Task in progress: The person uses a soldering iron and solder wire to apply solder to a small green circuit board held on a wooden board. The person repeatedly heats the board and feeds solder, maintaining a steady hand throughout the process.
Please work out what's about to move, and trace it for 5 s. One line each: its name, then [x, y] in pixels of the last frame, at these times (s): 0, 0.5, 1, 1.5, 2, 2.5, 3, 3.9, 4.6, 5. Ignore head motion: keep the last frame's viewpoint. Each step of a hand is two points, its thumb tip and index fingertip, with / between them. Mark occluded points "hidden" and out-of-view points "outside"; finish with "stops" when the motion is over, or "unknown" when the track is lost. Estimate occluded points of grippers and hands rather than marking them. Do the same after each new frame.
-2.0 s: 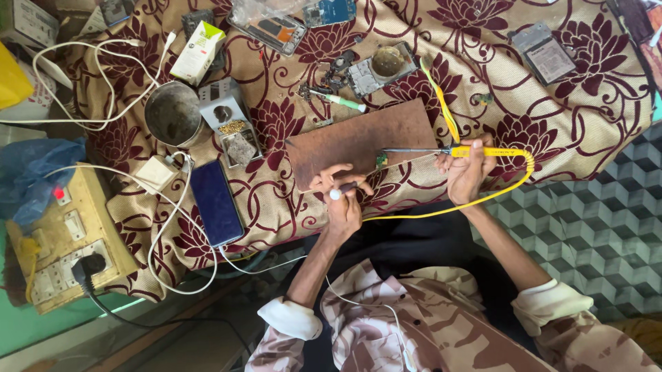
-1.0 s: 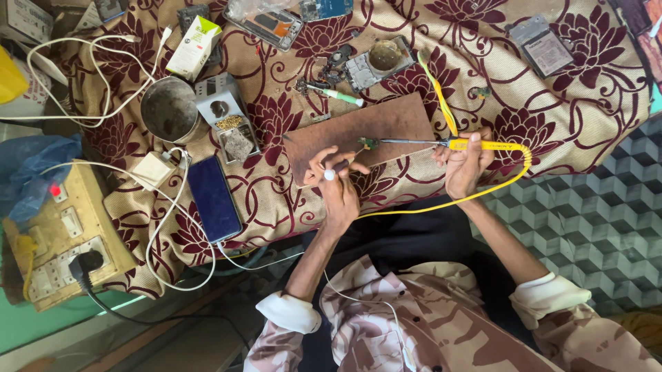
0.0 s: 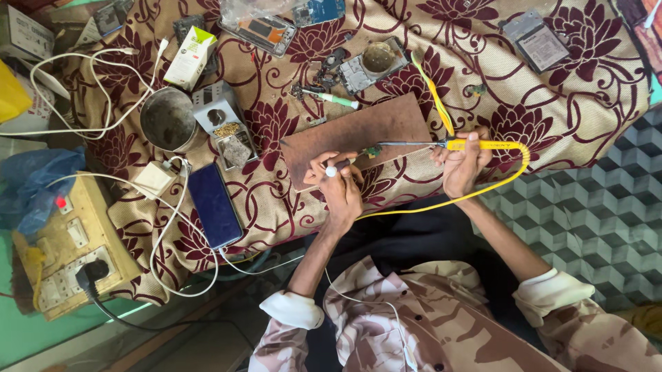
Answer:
small screwdriver with white cap: [336, 168] [341, 169] [335, 177] [340, 173] [339, 173] [337, 172] [339, 172] [343, 172] [349, 171] [353, 166]
left hand: [347, 165]/[352, 155] [353, 174]/[354, 163] [343, 177]/[347, 167] [350, 176]/[353, 165] [348, 173]/[353, 164] [345, 174]/[349, 162] [350, 175]/[353, 166] [353, 171]/[356, 162] [357, 169]/[361, 163] [360, 169]/[366, 158]
right hand: [479, 135]/[463, 136] [482, 135]/[473, 140] [480, 138]/[468, 142] [478, 138]/[468, 142] [480, 137]/[472, 140] [482, 138]/[470, 138] [482, 142]/[470, 143] [483, 138]/[474, 141] [483, 137]/[482, 144] [459, 140]/[466, 148]

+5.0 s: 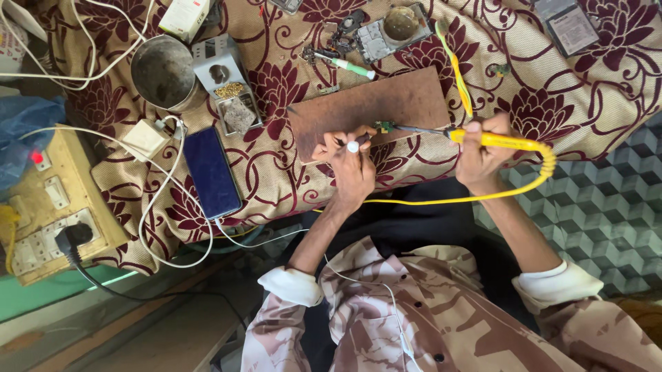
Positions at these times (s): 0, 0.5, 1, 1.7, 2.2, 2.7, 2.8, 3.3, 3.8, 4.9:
yellow soldering iron: [458, 135] [440, 103] [461, 105] [461, 105] [469, 34] [440, 24] [446, 27] [453, 14] [484, 24] [475, 129]
small screwdriver with white cap: [357, 144] [362, 139] [359, 141] [358, 139] [365, 138] [370, 139] [370, 138] [372, 136] [369, 137] [354, 150]
left hand: [365, 147]/[372, 136] [369, 137]/[375, 127] [366, 141]/[373, 133] [362, 144]/[368, 128] [369, 142]/[375, 130] [372, 142]/[379, 127] [371, 143]/[379, 125] [375, 138]/[382, 124] [372, 142]/[379, 126] [360, 154]/[366, 140]
right hand: [471, 123]/[477, 133] [421, 93]/[439, 113] [450, 92]/[457, 111] [472, 88]/[476, 110] [482, 28]/[478, 37] [445, 9]/[445, 27] [451, 11]/[457, 30] [448, 5]/[450, 24] [497, 20]/[492, 18] [498, 118]/[479, 123]

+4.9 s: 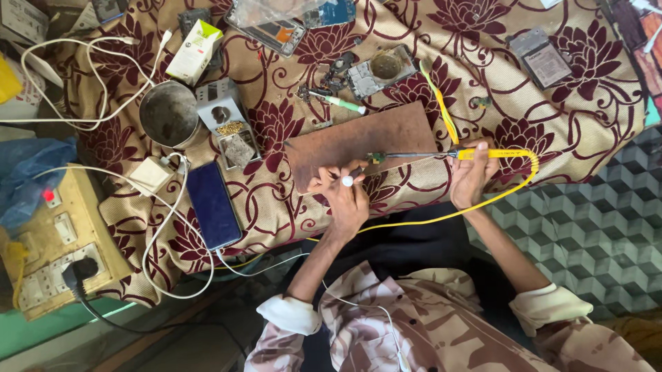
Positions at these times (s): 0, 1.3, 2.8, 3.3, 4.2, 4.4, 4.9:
yellow soldering iron: [465, 154] [460, 158] [458, 153] [459, 157] [457, 160] [457, 160] [452, 164]
right hand: [486, 143]/[469, 148] [478, 147]/[462, 154] [478, 148]/[459, 148] [478, 150]/[461, 152] [473, 156]/[461, 153] [475, 156]/[463, 153] [466, 159]/[462, 160]

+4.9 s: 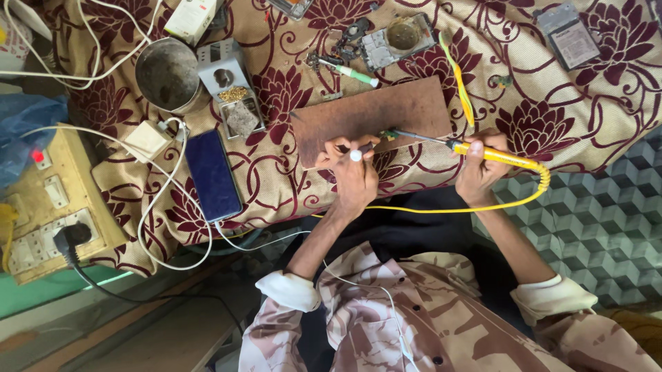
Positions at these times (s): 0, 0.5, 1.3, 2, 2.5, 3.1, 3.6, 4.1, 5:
yellow soldering iron: [461, 148] [450, 149] [458, 140] [454, 142] [449, 138] [443, 117] [443, 119] [431, 124] [421, 121]
right hand: [476, 143]/[472, 144] [450, 141]/[462, 146] [470, 134]/[471, 134] [461, 135]/[466, 136] [454, 128]/[463, 136] [447, 103]/[459, 118] [448, 106]/[458, 120] [424, 111]/[444, 131] [406, 112]/[423, 114]

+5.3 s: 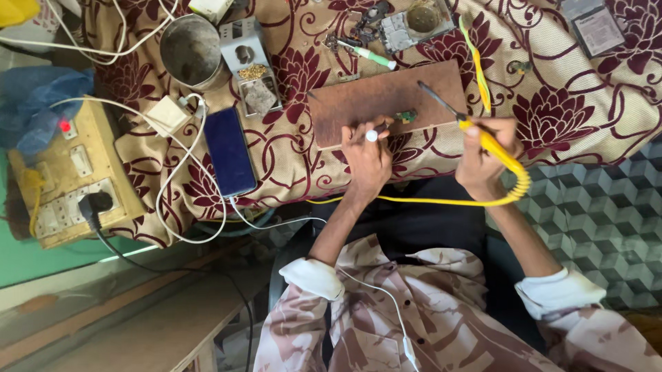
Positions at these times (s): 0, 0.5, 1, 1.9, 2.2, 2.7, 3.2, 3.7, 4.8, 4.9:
yellow soldering iron: [468, 126] [467, 145] [467, 135] [460, 145] [468, 142] [455, 150] [443, 158] [458, 150] [468, 125] [463, 127]
small green circuit board: [407, 116] [403, 111] [402, 104] [402, 106] [401, 106] [393, 107] [370, 106] [381, 106] [388, 112] [388, 112]
small screwdriver with white cap: [375, 132] [370, 136] [377, 130] [391, 109] [370, 117] [374, 114] [346, 116] [363, 118] [348, 113] [348, 113]
left hand: [378, 135]/[385, 121] [376, 135]/[381, 127] [384, 131]/[393, 115] [387, 118]/[405, 96] [375, 118]/[383, 116] [377, 123]/[391, 105] [352, 120]/[356, 111] [370, 118]/[377, 112] [357, 115]/[366, 120] [359, 116]/[369, 119]
right hand: [470, 128]/[480, 126] [478, 141]/[479, 143] [477, 134]/[475, 132] [469, 142]/[468, 140] [478, 141]/[477, 136] [461, 149]/[464, 145] [442, 169]/[451, 155] [457, 165]/[466, 148] [482, 132]/[475, 120] [479, 127]/[471, 118]

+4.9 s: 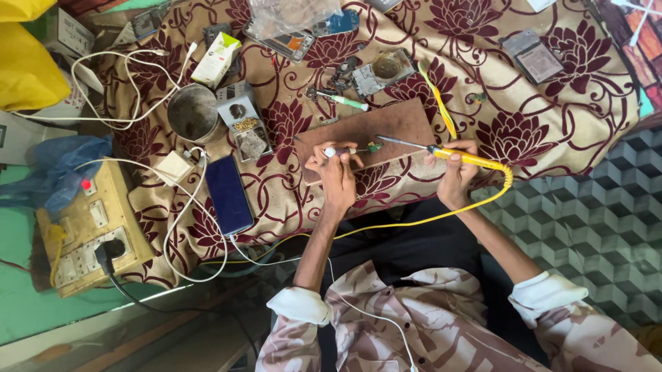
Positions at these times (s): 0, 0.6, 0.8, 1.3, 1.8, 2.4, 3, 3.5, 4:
yellow soldering iron: [442, 153] [452, 159] [455, 161] [448, 158] [459, 150] [452, 161] stops
small screwdriver with white cap: [336, 151] [338, 162] [340, 163] [336, 161] [339, 165] [344, 183] stops
left hand: [346, 153]/[356, 154] [344, 161]/[352, 158] [346, 166]/[354, 161] [343, 157]/[350, 153] [345, 166]/[352, 161] [354, 180]/[359, 170] [356, 183]/[361, 172] stops
right hand: [455, 152]/[448, 145] [471, 149]/[460, 148] [476, 154]/[461, 149] [465, 148]/[454, 147] [483, 136]/[464, 141] [472, 146]/[460, 152] stops

